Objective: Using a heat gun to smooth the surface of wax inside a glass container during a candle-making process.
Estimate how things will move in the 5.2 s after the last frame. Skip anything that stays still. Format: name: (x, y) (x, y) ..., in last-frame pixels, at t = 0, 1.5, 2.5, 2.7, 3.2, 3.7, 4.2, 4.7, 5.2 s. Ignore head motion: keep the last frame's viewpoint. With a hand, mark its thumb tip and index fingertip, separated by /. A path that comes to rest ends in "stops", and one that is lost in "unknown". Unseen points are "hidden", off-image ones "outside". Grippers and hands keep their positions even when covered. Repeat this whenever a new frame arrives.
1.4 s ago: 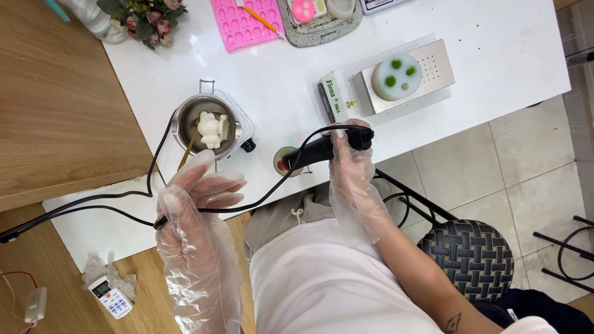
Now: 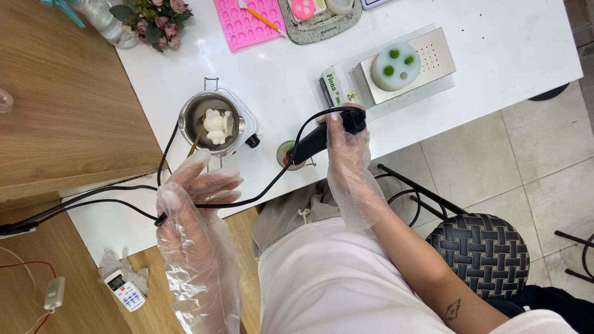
black heat gun with red nozzle: (321, 138) (282, 188) (276, 186) (281, 185) (279, 182) stops
left hand: (164, 188)/(204, 162) (158, 224)/(186, 198) (168, 220)/(191, 201) (175, 222)/(196, 204) (170, 217)/(188, 199) (165, 216)/(188, 197) (161, 216)/(187, 196) (165, 214)/(189, 196) (165, 212)/(189, 195)
right hand: (331, 113)/(334, 111) (278, 218)/(264, 213) (281, 211)/(260, 211) (289, 208)/(265, 209) (287, 207)/(264, 209) (287, 208)/(263, 210) (283, 207)/(262, 211) stops

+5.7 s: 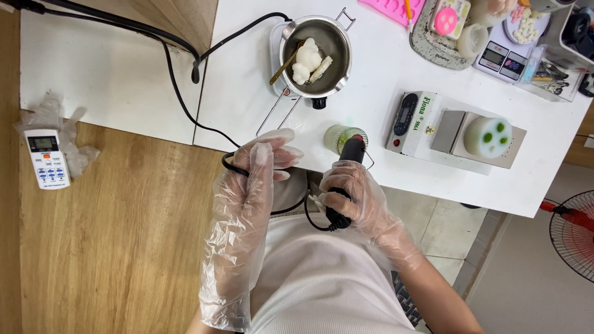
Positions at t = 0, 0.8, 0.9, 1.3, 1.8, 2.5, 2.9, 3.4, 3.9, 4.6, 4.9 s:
black heat gun with red nozzle: (346, 178) (344, 181) (346, 184) (375, 186) (417, 192) (445, 191) (521, 224) (542, 252) (516, 234) (504, 223) (496, 219)
ribbed glass candle jar with green wax: (344, 140) (344, 140) (344, 140) (344, 140) (344, 140) (350, 146) (380, 144) (394, 144) stops
left hand: (265, 146)/(287, 139) (278, 153)/(293, 142) (276, 153)/(294, 142) (284, 160)/(297, 146) (338, 207)/(333, 169) (349, 164)/(343, 126) (375, 151)/(381, 117) (387, 142)/(402, 120) (382, 139)/(405, 120) (377, 138)/(404, 118) (376, 136)/(402, 118)
right hand: (322, 203)/(324, 197) (321, 204)/(325, 199) (322, 205)/(326, 201) (345, 207)/(359, 203) (440, 202)/(445, 199) (476, 191)/(477, 181) (585, 240)/(571, 226) (554, 289)/(563, 276) (555, 263)/(551, 250) (529, 241)/(533, 232) (520, 231)/(526, 224)

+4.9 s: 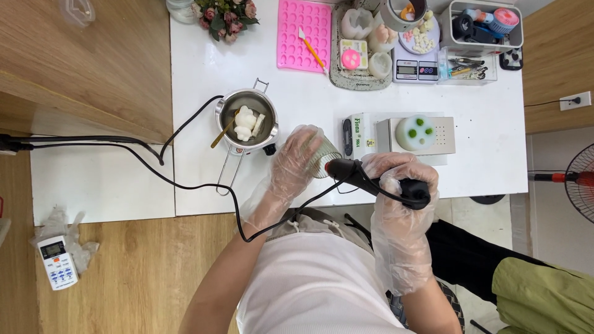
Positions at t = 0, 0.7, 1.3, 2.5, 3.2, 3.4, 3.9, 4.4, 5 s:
black heat gun with red nozzle: (369, 179) (361, 178) (359, 177) (373, 180) (365, 188) (362, 188) stops
ribbed glass candle jar with green wax: (323, 158) (323, 155) (323, 155) (313, 165) (292, 169) stops
left hand: (317, 160)/(322, 138) (317, 162)/(321, 136) (317, 160)/(321, 135) (319, 178)/(310, 146) (303, 178)/(294, 155) (301, 178)/(292, 157) (300, 181)/(285, 153) stops
right hand: (383, 180)/(396, 175) (377, 178)/(390, 168) (376, 175)/(389, 165) (385, 184)/(399, 178) (353, 189)/(368, 187) (350, 190)/(365, 188) (346, 191)/(359, 187) stops

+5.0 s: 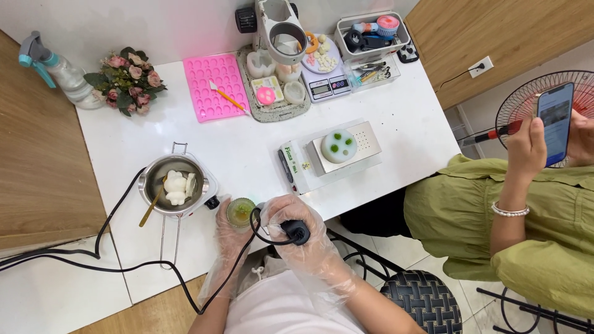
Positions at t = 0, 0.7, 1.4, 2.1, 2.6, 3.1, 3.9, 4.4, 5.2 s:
black heat gun with red nozzle: (279, 223) (275, 216) (276, 206) (265, 196) (251, 194) (250, 191) (250, 194) (263, 182) (311, 205)
ribbed glass candle jar with green wax: (241, 213) (244, 209) (249, 207) (248, 206) (246, 206) (242, 207) (245, 213) (249, 219) (235, 232)
left hand: (258, 220)/(229, 199) (258, 219)/(230, 199) (264, 218)/(233, 196) (267, 216)/(231, 191) (262, 214)/(236, 192) (258, 217)/(232, 195) (266, 217)/(224, 204) (268, 234)/(226, 229) (248, 220)/(216, 234)
right hand: (267, 229)/(277, 220) (266, 223)/(276, 213) (274, 201)/(281, 194) (274, 173)/(279, 175) (254, 172)/(260, 174) (253, 166)/(256, 171) (246, 173)/(250, 178) (262, 158)/(266, 161) (322, 189)/(329, 175)

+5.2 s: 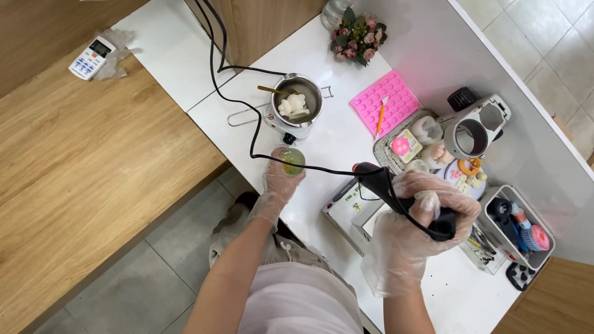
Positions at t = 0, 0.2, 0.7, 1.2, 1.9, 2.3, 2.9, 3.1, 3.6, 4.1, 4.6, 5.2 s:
black heat gun with red nozzle: (397, 193) (388, 188) (355, 130) (298, 109) (248, 191) (255, 186) (260, 186) (258, 184) (238, 193) (243, 190) (243, 183) (255, 184)
ribbed glass candle jar with green wax: (292, 162) (280, 169) (179, 153) (182, 142) (193, 138) (186, 137) (186, 137) (186, 137) (186, 137) (188, 137) (169, 143) (155, 115)
left hand: (305, 172)/(284, 147) (292, 178)/(275, 155) (207, 163)/(186, 139) (219, 151)/(198, 123) (229, 153)/(213, 127) (228, 148)/(210, 118) (210, 182)/(162, 159) (210, 191)/(161, 174) (209, 177)/(171, 160) (223, 140)/(189, 124) (213, 151)/(180, 129) (203, 120)/(171, 104)
right hand: (429, 192)/(436, 201) (435, 180)/(435, 192) (398, 121)/(417, 123) (299, 101)/(317, 109) (238, 245)/(231, 240) (247, 240)/(234, 234) (246, 235)/(238, 228) (242, 233)/(238, 226) (232, 251)/(220, 239) (236, 243)/(220, 233) (234, 230)/(219, 222) (243, 233)/(230, 223)

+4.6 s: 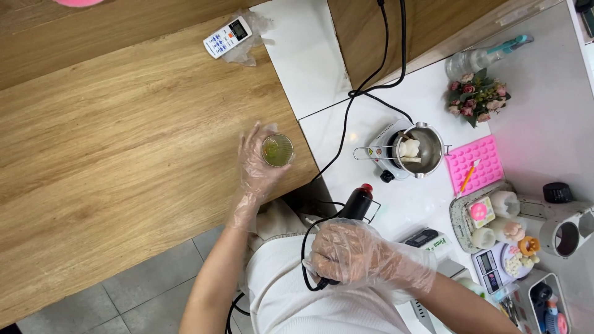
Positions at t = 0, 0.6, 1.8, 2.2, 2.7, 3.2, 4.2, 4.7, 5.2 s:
black heat gun with red nozzle: (346, 229) (348, 229) (348, 235) (351, 237) (431, 262) (491, 265) (384, 214) (335, 156) (362, 136)
ribbed glass candle jar with green wax: (276, 150) (274, 119) (292, 110) (301, 127) stops
left hand: (296, 163)/(277, 132) (297, 130)/(276, 104) (295, 117)/(289, 102) (305, 128)/(296, 93) (313, 185)/(300, 164) (340, 205)/(329, 193) (326, 171)/(342, 184) (302, 146)/(317, 145) (344, 121)/(349, 133)
right hand: (320, 267)/(316, 258) (320, 268)/(317, 257) (313, 263)/(312, 256) (316, 269)/(318, 263) (428, 245)/(435, 253) outside/(554, 293) (473, 203)/(456, 208) (407, 170)/(387, 163) (384, 149)/(386, 144)

